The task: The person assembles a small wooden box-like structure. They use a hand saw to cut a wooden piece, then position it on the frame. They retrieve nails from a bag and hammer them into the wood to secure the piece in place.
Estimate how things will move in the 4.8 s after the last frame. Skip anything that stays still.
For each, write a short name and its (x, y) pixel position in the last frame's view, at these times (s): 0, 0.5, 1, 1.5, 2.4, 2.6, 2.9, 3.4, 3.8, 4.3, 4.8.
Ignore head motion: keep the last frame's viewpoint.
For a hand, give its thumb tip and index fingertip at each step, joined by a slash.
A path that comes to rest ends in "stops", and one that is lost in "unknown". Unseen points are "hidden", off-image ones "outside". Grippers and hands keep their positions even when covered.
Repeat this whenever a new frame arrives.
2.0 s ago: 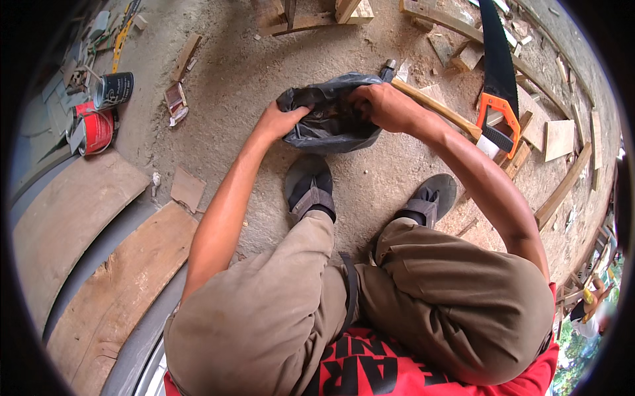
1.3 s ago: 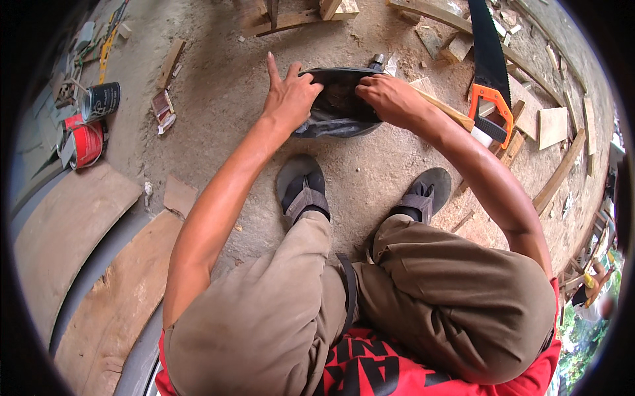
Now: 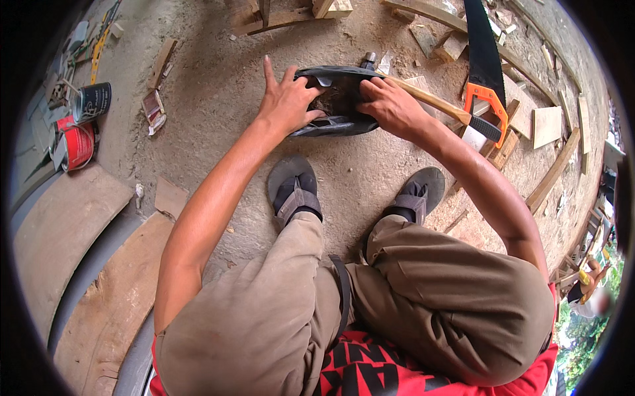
black plastic bag of nails: (335, 101) (330, 103) (325, 105) (319, 105) (321, 99) (317, 99) (318, 100) (319, 100) (323, 100) (325, 99) (328, 100)
left hand: (320, 115)/(317, 91) (306, 111)/(313, 90) (304, 121)/(308, 91) (300, 119)/(299, 87) (297, 115)/(302, 76) (296, 118)/(302, 80) (303, 113)/(303, 80) (303, 106)/(302, 81) (301, 105)/(301, 84) (303, 103)/(304, 84) (320, 100)/(324, 88)
right hand: (370, 111)/(361, 108) (352, 113)/(340, 102) (341, 112)/(325, 93) (343, 115)/(328, 100) (335, 99)/(323, 74) (335, 100)/(323, 73) (339, 97)/(327, 77) (335, 104)/(329, 94) (340, 89)/(332, 83) (356, 81)/(345, 75) (341, 90)/(342, 82)

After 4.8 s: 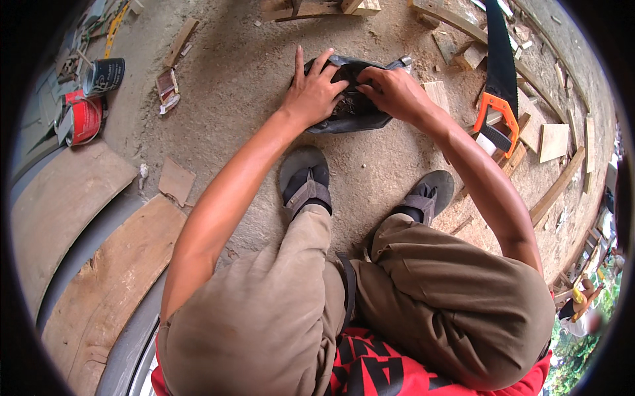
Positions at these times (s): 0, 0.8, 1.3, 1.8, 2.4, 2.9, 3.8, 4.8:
black plastic bag of nails: (348, 95) (341, 94) (340, 93) (324, 97) (312, 94) (316, 93) stops
small metal nails: hidden hidden hidden hidden hidden hidden (285, 61) (325, 59)
left hand: (339, 95)/(344, 83) (325, 89)/(330, 82) (319, 72)/(323, 66) (296, 94)/(306, 81) (296, 105)/(294, 87) (298, 91)/(301, 87) (276, 60)/(281, 61) (317, 50)/(322, 57)
right hand: (361, 86)/(363, 79) (360, 96)/(357, 88) (361, 93)/(363, 87) (333, 99)/(326, 86) (322, 104)/(308, 93) (325, 91)/(316, 85) (321, 65)/(317, 68) (333, 67)/(338, 71)

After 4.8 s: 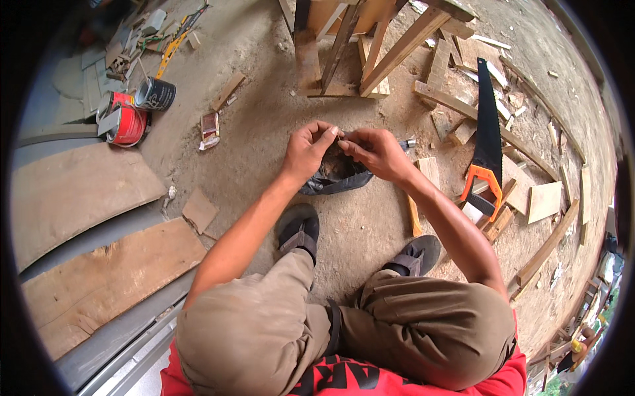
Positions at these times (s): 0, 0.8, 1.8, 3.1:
wooden-handled claw hammer: (412, 196) (408, 155) (471, 129) (520, 35)
small metal nails: (339, 137) hidden outside (455, 11)
left hand: (334, 128)/(338, 135) (372, 43)/(376, 34) (454, 13)/(456, 8) (448, 17)/(455, 6)
right hand: (345, 144)/(348, 147) (401, 168)/(413, 169) (452, 129)/(439, 134) (472, 23)/(466, 25)

